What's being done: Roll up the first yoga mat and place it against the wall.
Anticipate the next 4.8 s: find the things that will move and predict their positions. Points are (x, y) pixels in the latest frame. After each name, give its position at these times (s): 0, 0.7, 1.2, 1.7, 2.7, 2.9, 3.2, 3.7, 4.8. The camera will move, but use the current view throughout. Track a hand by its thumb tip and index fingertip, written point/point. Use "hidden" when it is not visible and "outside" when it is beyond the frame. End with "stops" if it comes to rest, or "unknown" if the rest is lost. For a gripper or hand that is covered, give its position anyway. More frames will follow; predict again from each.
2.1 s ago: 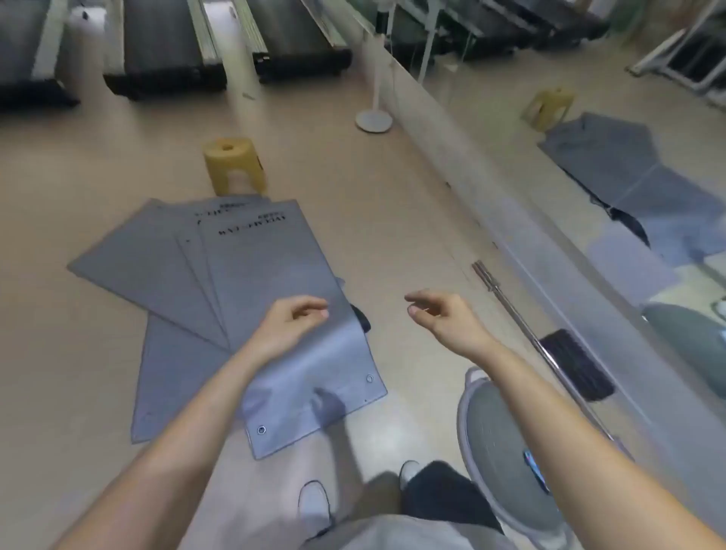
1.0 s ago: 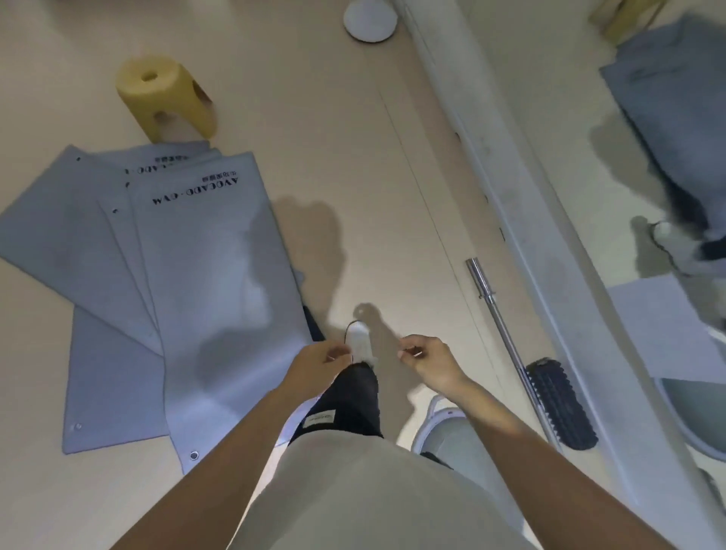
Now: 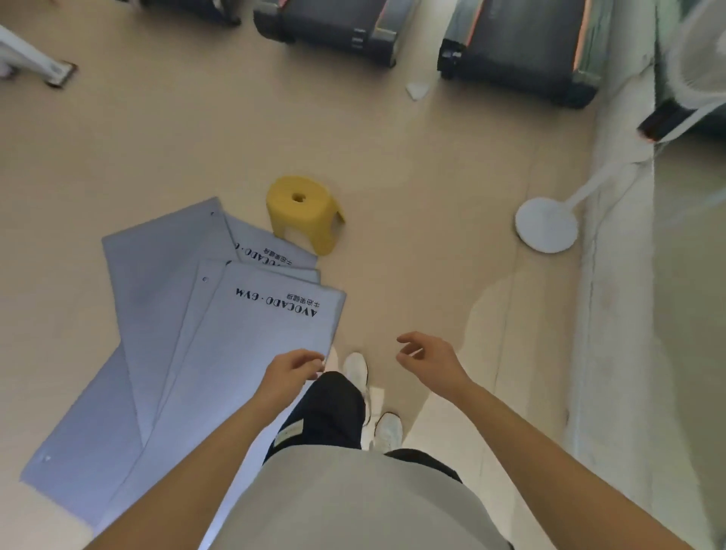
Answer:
grey-blue yoga mat with black underside: (221, 403) (221, 403) (221, 403) (221, 403) (264, 371) (265, 369) (255, 381) (242, 386) (252, 376)
left hand: (316, 365)/(323, 363) (259, 166)/(262, 167) (252, 161)/(250, 159) (264, 207)/(262, 208) (285, 275)/(280, 293) (283, 278)/(282, 293) (274, 284)/(283, 290) (269, 280)/(285, 279) (264, 272)/(261, 300)
right hand: (399, 357)/(397, 344) (321, 138)/(317, 138) (272, 119)/(269, 126) (233, 171)/(232, 178) (265, 269)/(254, 282) (268, 270)/(258, 286) (258, 281)/(258, 282) (249, 274)/(243, 264) (251, 274)/(249, 294)

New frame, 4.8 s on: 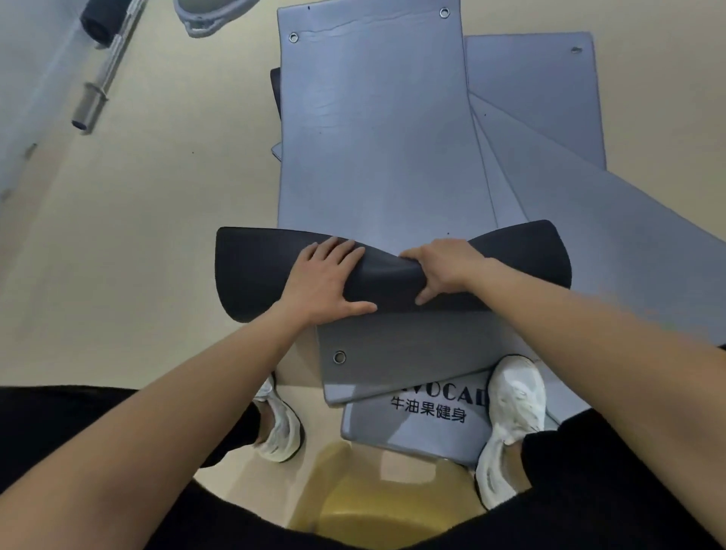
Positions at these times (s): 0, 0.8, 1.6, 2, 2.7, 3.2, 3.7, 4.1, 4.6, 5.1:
grey-blue yoga mat with black underside: (378, 198) (381, 262) (381, 264) (380, 255) (388, 299) (389, 283) (391, 268) (389, 256) (390, 244) (399, 297)
left hand: (375, 303)/(359, 247) (382, 325)/(363, 322) (382, 314)/(367, 281) (382, 295)/(366, 282) (378, 367)/(366, 319) (385, 303)/(371, 282) (372, 281)/(361, 260) (378, 293)/(359, 248) (380, 264)/(361, 237) (389, 317)/(373, 300)
right hand: (416, 301)/(402, 261) (402, 332)/(430, 313) (401, 321)/(414, 278) (401, 301)/(421, 274) (404, 327)/(419, 321) (399, 325)/(413, 292) (398, 292)/(411, 262) (396, 259)/(416, 239) (406, 268)/(421, 228) (420, 319)/(433, 291)

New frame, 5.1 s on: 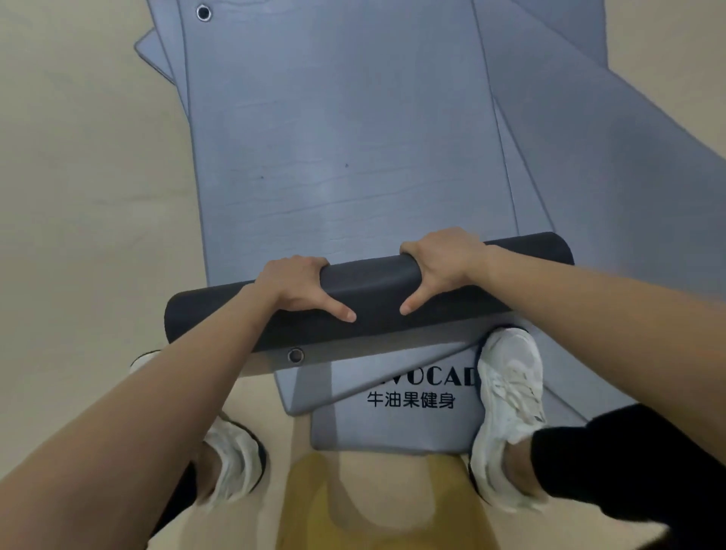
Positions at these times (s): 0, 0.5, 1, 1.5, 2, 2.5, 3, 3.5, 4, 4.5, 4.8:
grey-blue yoga mat with black underside: (365, 272) (367, 304) (367, 284) (361, 264) (352, 234) (351, 207) (350, 188) (362, 238) (380, 312) (366, 300) (365, 275)
left hand: (358, 315)/(331, 282) (367, 358)/(334, 300) (362, 306)/(332, 263) (342, 270)/(326, 235) (340, 290)/(302, 224) (334, 225)/(304, 178) (351, 234)/(318, 159) (352, 283)/(327, 217) (376, 361)/(342, 302) (370, 305)/(344, 268) (359, 263)/(342, 241)
right hand: (401, 312)/(411, 264) (404, 324)/(413, 290) (396, 314)/(412, 265) (392, 304)/(403, 237) (378, 240)/(398, 193) (402, 251)/(395, 167) (392, 216)/(382, 149) (398, 267)/(393, 206) (423, 331)/(414, 272) (398, 353)/(405, 276) (384, 297)/(394, 230)

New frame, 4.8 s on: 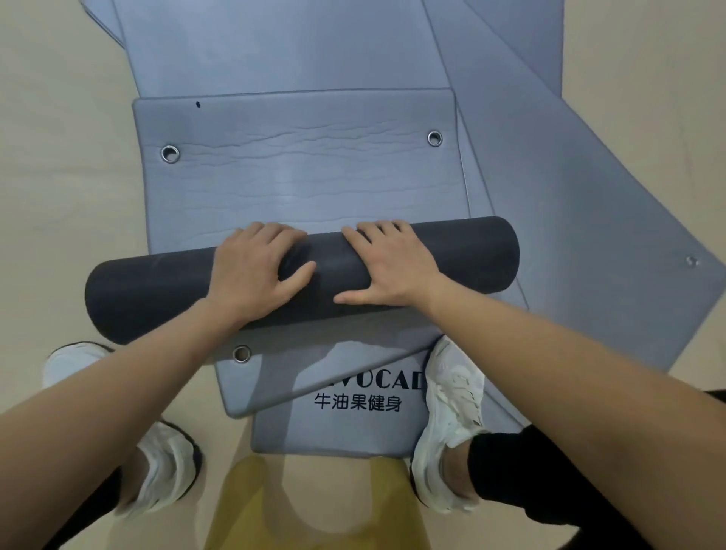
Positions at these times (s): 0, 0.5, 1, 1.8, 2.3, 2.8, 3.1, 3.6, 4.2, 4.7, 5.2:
grey-blue yoga mat with black underside: (318, 272) (314, 243) (316, 217) (326, 322) (318, 305) (307, 271) (308, 249) (309, 226) (300, 193) (234, 203) (219, 197)
left hand: (311, 260)/(296, 236) (304, 298)/(285, 220) (297, 260)/(287, 176) (294, 347)/(300, 290) (321, 325)/(290, 269) (306, 237)/(278, 223) (316, 284)/(294, 232) (327, 269)/(296, 195) (309, 195)/(293, 139) (352, 291)/(331, 211) (398, 260)/(287, 256)
right hand: (335, 296)/(352, 230) (332, 240)/(353, 198) (356, 253)/(355, 173) (368, 332)/(354, 278) (355, 283)/(362, 235) (355, 296)/(359, 238) (345, 255)/(351, 200) (437, 197)/(474, 150) (419, 191)/(455, 162) (387, 265)/(396, 205) (377, 255)/(384, 210)

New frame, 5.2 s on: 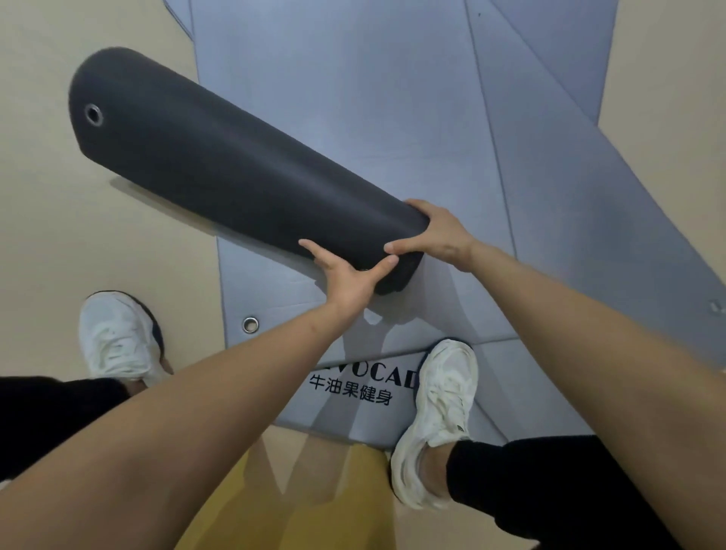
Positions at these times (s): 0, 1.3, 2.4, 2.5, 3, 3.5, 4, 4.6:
grey-blue yoga mat with black underside: (250, 176) (224, 67) (185, 159) (149, 159) outside outside outside outside
left hand: (402, 254)/(303, 238) outside unknown
right hand: (384, 248)/(399, 208) (204, 71)/outside unknown

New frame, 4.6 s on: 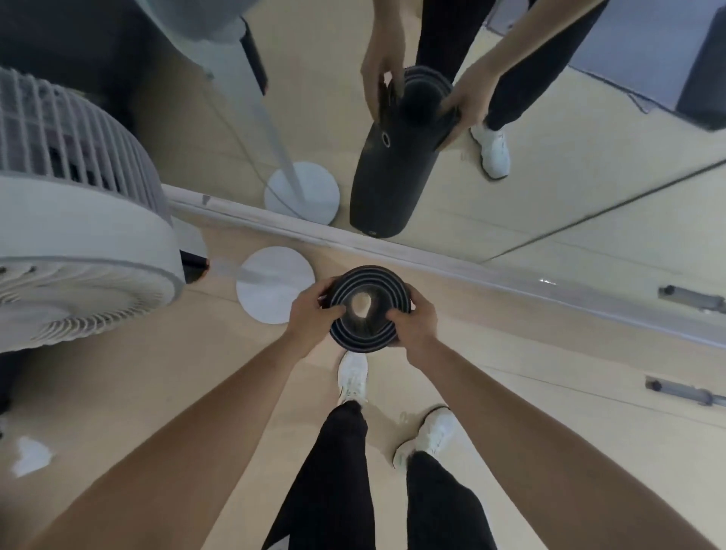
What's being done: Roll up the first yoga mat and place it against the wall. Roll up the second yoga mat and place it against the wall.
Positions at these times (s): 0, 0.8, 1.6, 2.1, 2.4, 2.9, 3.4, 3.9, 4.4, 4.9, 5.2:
grey-blue yoga mat with black underside: (368, 308) (339, 257) (337, 243) (337, 243) hidden hidden hidden hidden hidden hidden hidden
grey-blue yoga mat with curled black end: (658, 51) (658, 51) (658, 51) (658, 51) (658, 51) (658, 51) (658, 51) (658, 51) outside outside outside
left hand: (341, 310)/(343, 285) (311, 255)/(309, 227) (415, 549)/(423, 542) outside outside outside outside outside outside outside outside
right hand: (392, 320)/(395, 288) (354, 256)/(365, 249) outside outside outside outside outside outside outside outside outside

